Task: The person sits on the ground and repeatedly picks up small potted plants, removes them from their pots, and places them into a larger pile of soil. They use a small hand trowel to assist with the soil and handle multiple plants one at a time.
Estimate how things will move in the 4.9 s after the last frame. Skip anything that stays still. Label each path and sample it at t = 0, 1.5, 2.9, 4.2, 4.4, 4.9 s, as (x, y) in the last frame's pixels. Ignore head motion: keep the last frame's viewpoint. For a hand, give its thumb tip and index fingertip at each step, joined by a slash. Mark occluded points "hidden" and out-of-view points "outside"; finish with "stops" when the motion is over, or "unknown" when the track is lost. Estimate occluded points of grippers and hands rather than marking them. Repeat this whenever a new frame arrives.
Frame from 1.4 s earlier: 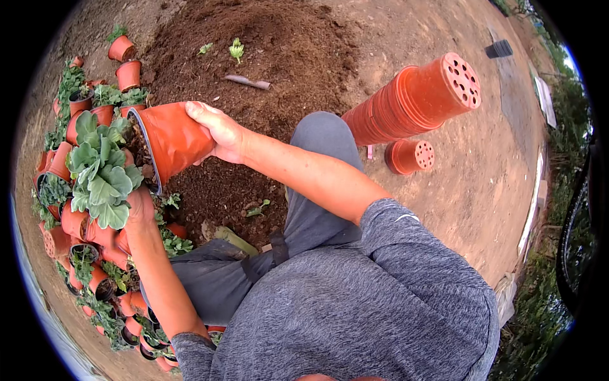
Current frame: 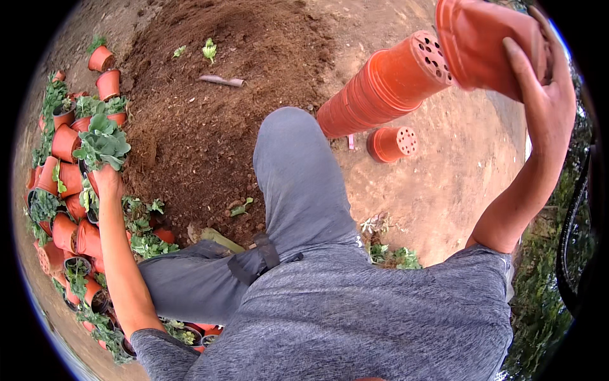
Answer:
broad-leaved green plant with root ball: (103, 145) (107, 152) (114, 115) (123, 105) (100, 119) (75, 141)
left hand: (112, 148)/(106, 139) (113, 159)/(104, 149) (116, 123)/(112, 108) (137, 112)/(125, 107) (126, 107)/(120, 110) (98, 119)/(94, 121)

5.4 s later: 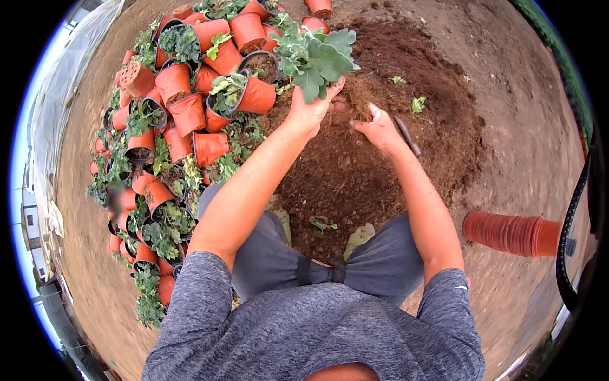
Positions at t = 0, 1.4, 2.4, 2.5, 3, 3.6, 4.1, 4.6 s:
orange plastic pot with dark rim: hidden hidden (301, 117) (327, 121) (353, 100) (377, 106) (374, 103) (422, 79)
left hand: (344, 78)/(335, 72) (214, 329)/(213, 329) (288, 142)/(278, 113) (318, 134)/(292, 76) (354, 118)/(341, 84) (337, 120)/(339, 100) (366, 146)/(360, 118) (266, 89)/(255, 69)
right hand: (357, 121)/(360, 105) (381, 122)/(379, 112) (352, 128)/(329, 101) (375, 128)/(343, 100) (392, 116)/(369, 90) (418, 101)/(403, 87) (415, 102)/(396, 93) (443, 58)/(464, 41)

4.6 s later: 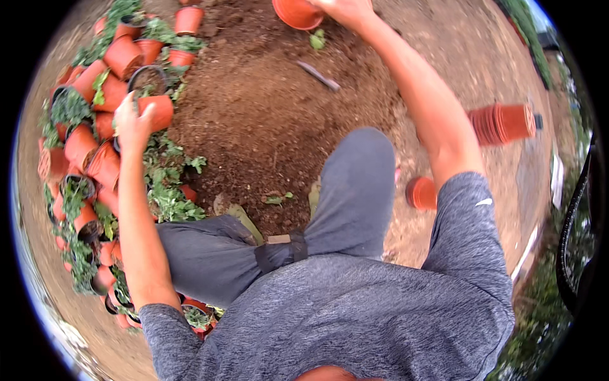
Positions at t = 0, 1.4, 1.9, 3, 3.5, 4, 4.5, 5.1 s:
orange plastic pot with dark rim: (298, 10) (388, 164) hidden (418, 170) stops
orange plastic pot with dark rim: (155, 112) (182, 102) (281, 78) (258, 78) (258, 70) (280, 63) (259, 103) (271, 100)
small pale green plant with root ball: hidden (149, 88) (274, 13) (235, 25) (232, 15) (242, 64) (243, 88) (244, 120)
left hand: (155, 104)/(138, 91) (160, 99)/(160, 100) (252, 104)/(221, 68) (259, 111)/(245, 68) (257, 101)/(240, 60) (216, 83)/(209, 55) (248, 121)/(243, 111) (249, 111)/(263, 99)
right hand: outside (390, 168)/(407, 151) (321, 109)/(304, 53) (295, 74)/(268, 57) (306, 73)/(272, 47) (313, 52)/(299, 43) (282, 79)/(276, 59) (295, 59)/(278, 54)

